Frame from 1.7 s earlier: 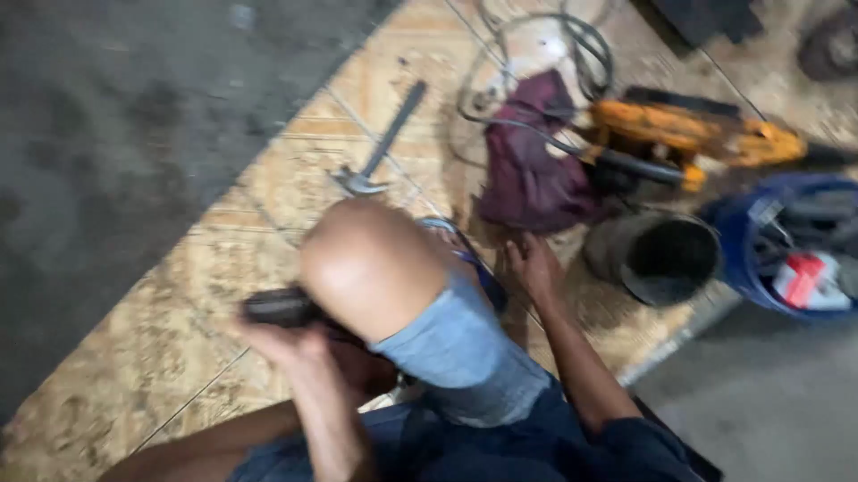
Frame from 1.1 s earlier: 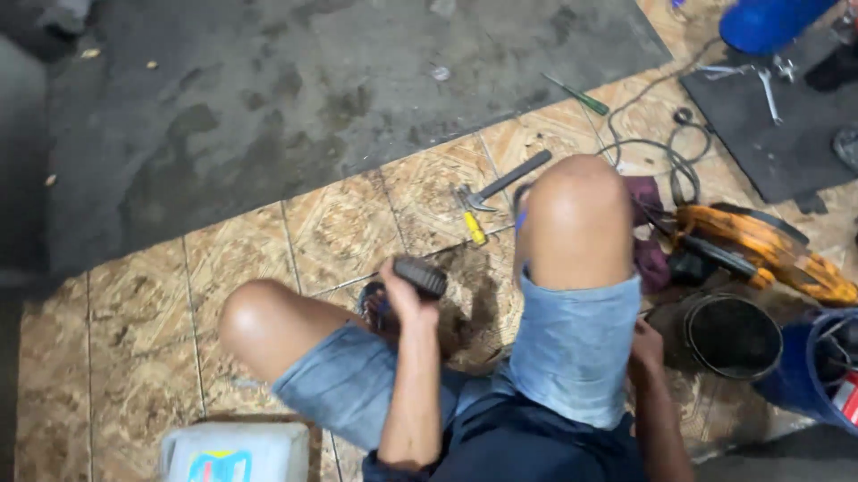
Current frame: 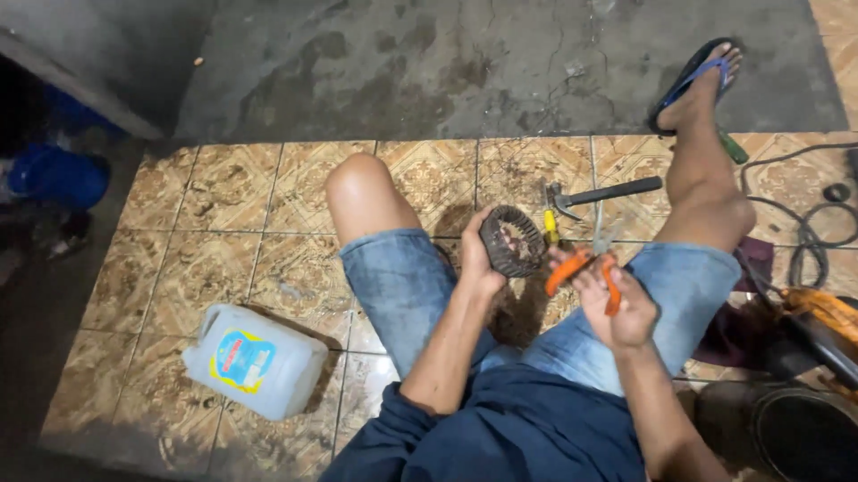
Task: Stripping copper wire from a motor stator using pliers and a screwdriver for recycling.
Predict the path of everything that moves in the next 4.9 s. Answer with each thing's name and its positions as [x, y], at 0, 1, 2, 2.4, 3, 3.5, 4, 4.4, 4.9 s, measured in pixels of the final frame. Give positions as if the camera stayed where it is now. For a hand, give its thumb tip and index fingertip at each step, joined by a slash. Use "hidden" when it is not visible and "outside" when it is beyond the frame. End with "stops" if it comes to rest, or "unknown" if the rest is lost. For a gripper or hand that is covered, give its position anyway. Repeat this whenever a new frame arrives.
grey ring-shaped motor stator: [512, 241] [525, 222] [485, 197] [479, 199] [470, 201] [502, 214] stops
orange-handled needle-nose pliers: [594, 260] [583, 207] [583, 224] [552, 256] [523, 277] [520, 281] [530, 275] [523, 279] [525, 282]
left hand: [489, 203]/[500, 220] [538, 233]/[496, 187] [434, 194]/[504, 190] [426, 205]/[507, 188] [415, 210]/[502, 187] [445, 213]/[518, 196] [434, 226]/[525, 195] stops
right hand: [622, 268]/[609, 285] [561, 206]/[569, 207] [593, 215]/[580, 236] [567, 256]/[555, 263] [542, 272]/[552, 300] [546, 276]/[554, 303] [554, 273]/[562, 302] stops

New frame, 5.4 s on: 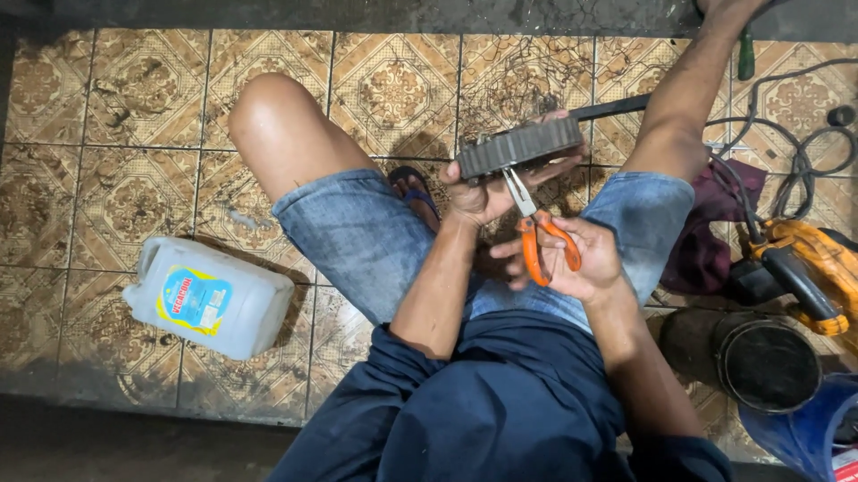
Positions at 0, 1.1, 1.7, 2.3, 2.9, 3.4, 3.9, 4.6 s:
grey ring-shaped motor stator: [519, 147] [487, 148] [504, 153] [516, 163] [505, 151] [562, 211] [549, 192] [527, 142]
orange-handled needle-nose pliers: [534, 218] [486, 249] [516, 240] [522, 236] [546, 230] [649, 217] [670, 172] [671, 92]
left hand: [442, 171]/[549, 113] [427, 171]/[548, 106] [438, 181]/[556, 110] [449, 181]/[563, 122] [445, 198]/[531, 108] [505, 270]/[582, 135] [485, 235]/[570, 129] [469, 138]/[525, 103]
right hand: [561, 215]/[573, 242] [510, 265]/[485, 261] [539, 243]/[516, 261] [548, 231]/[541, 266] [570, 226]/[578, 256] [661, 247]/[647, 227] [643, 182]/[650, 177] [600, 135]/[640, 159]

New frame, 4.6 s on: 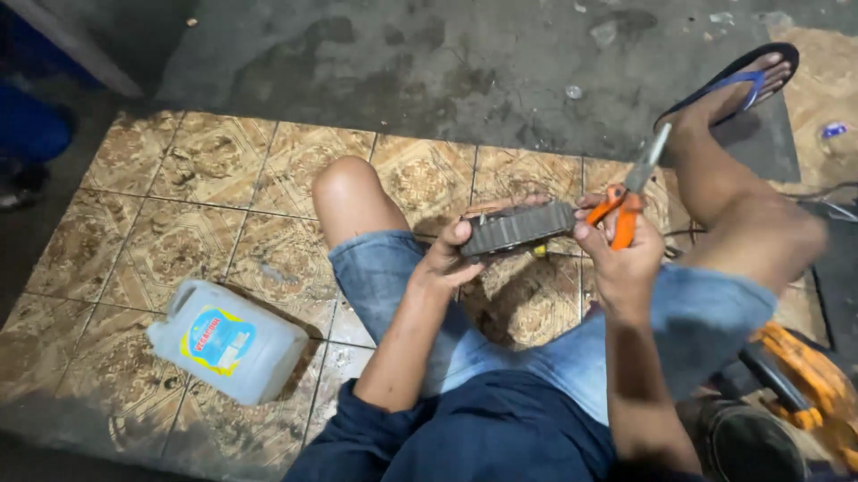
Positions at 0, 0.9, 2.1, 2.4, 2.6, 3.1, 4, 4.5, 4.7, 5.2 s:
grey ring-shaped motor stator: [517, 229] [536, 218] [523, 226] [515, 217] [515, 213] [521, 219] [527, 225] stops
orange-handled needle-nose pliers: [629, 193] [662, 227] [589, 307] [587, 306] [588, 305] [582, 310] stops
left hand: [469, 226]/[515, 198] [478, 182]/[532, 186] [455, 213]/[503, 207] [445, 193]/[511, 187] [449, 205]/[490, 181] [456, 204]/[517, 191] [462, 211]/[509, 203] stops
right hand: [577, 224]/[612, 244] [640, 257]/[636, 226] [626, 321]/[599, 348] [619, 319]/[598, 337] [619, 319]/[585, 323] [608, 320]/[564, 303] [610, 323]/[588, 348] [604, 322]/[583, 343] stops

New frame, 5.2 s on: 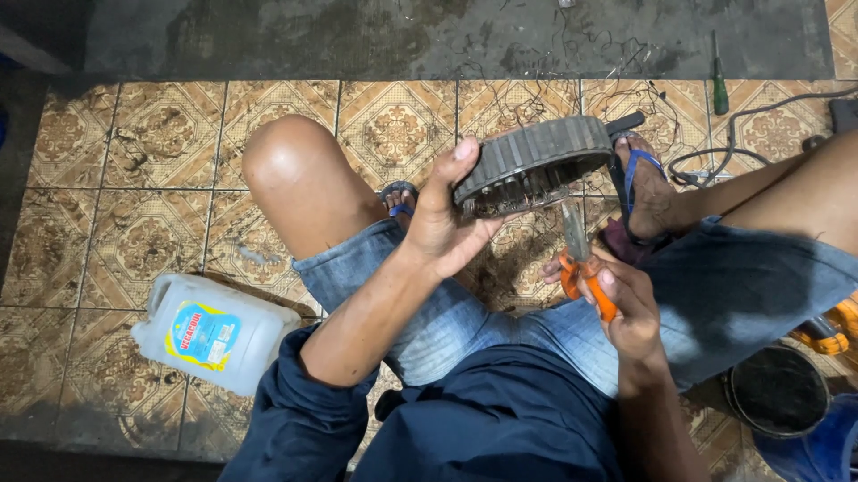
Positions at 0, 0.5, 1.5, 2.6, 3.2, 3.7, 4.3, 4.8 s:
orange-handled needle-nose pliers: [581, 264] [580, 264] [593, 258] [586, 263] [586, 268] [598, 259] [619, 219] [603, 218]
left hand: [465, 149]/[509, 145] [462, 129]/[526, 129] [483, 155]/[524, 143] [461, 134]/[523, 118] [483, 147]/[518, 147] [495, 154]/[528, 158] [488, 153]/[516, 157] [493, 153]/[520, 166]
right hand: [607, 273]/[580, 293] [605, 269]/[575, 283] [618, 276]/[593, 301] [608, 277]/[595, 306] [600, 283]/[596, 311] [593, 289]/[589, 260] [625, 258]/[632, 218] [616, 255]/[648, 223]

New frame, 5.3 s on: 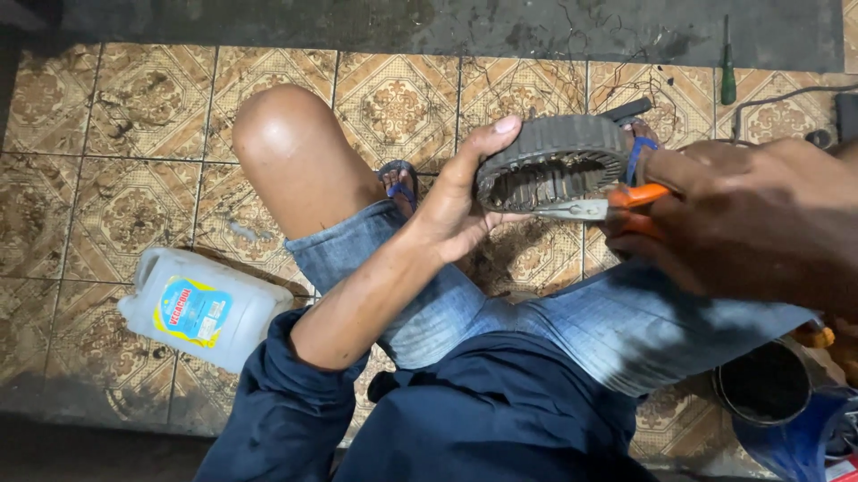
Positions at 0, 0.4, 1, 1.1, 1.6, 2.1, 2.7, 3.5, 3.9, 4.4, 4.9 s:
grey ring-shaped motor stator: [552, 165] [555, 176] [552, 167] [552, 163] [551, 169] [553, 161] [555, 164] [543, 146] stops
orange-handled needle-nose pliers: [614, 209] [625, 218] [615, 228] [613, 226] [609, 219] [634, 216] [615, 217] [605, 214] [602, 225] [607, 234] [568, 241]
left hand: [509, 133]/[535, 134] [520, 148]/[559, 146] [514, 141]/[544, 147] [513, 137]/[540, 137] [518, 143]/[537, 148] [517, 129]/[549, 133] [519, 134]/[536, 136] [504, 118]/[534, 116] [508, 117]/[534, 119] [504, 123]/[535, 115] [503, 124]/[523, 124]
right hand: [627, 227]/[667, 207] [655, 252]/[673, 260] [631, 255]/[628, 227] [632, 255]/[625, 216] [621, 247]/[628, 220] [649, 256]/[637, 236] [625, 250]/[641, 224] [613, 238]/[617, 209] [600, 250]/[602, 229] [620, 260]/[595, 246] [600, 245]/[562, 252]

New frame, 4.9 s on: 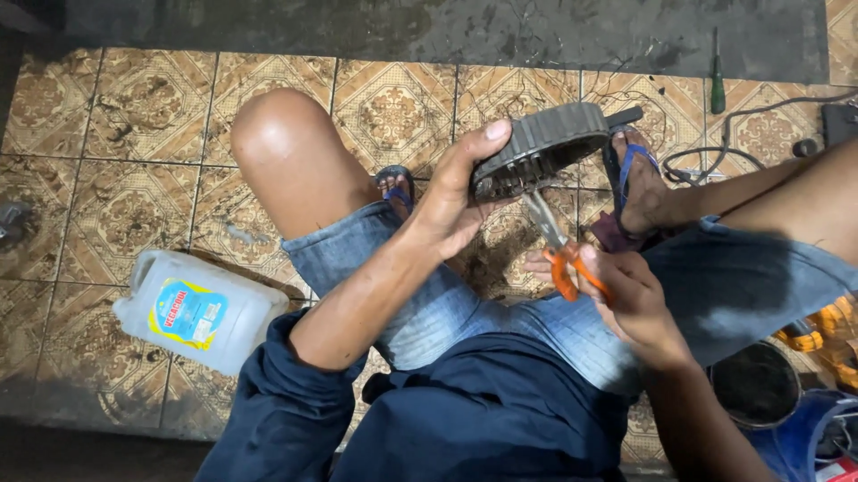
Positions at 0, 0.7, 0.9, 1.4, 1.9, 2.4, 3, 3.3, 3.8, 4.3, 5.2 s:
orange-handled needle-nose pliers: [560, 249] [553, 240] [555, 237] [552, 244] [546, 242] [546, 238] [544, 237] [546, 234] [547, 238] [553, 237] [537, 223]
left hand: [497, 133]/[518, 134] [496, 116]/[519, 124] [497, 119]/[513, 119] [502, 136]/[521, 138] [497, 128]/[526, 130] [506, 134]/[518, 145] [515, 142]/[530, 133] [524, 153]/[529, 128] [525, 156]/[526, 136] [520, 149]/[530, 141] [501, 141]/[512, 131]
right hand: [591, 253]/[555, 260] [548, 255]/[550, 301] [534, 254]/[539, 248] [563, 259]/[536, 253] [565, 249]/[547, 295] [543, 255]/[545, 303] [573, 229]/[550, 251] [533, 243]/[527, 262] [569, 247]/[564, 286] [583, 237]/[583, 264] [533, 242]/[536, 283]

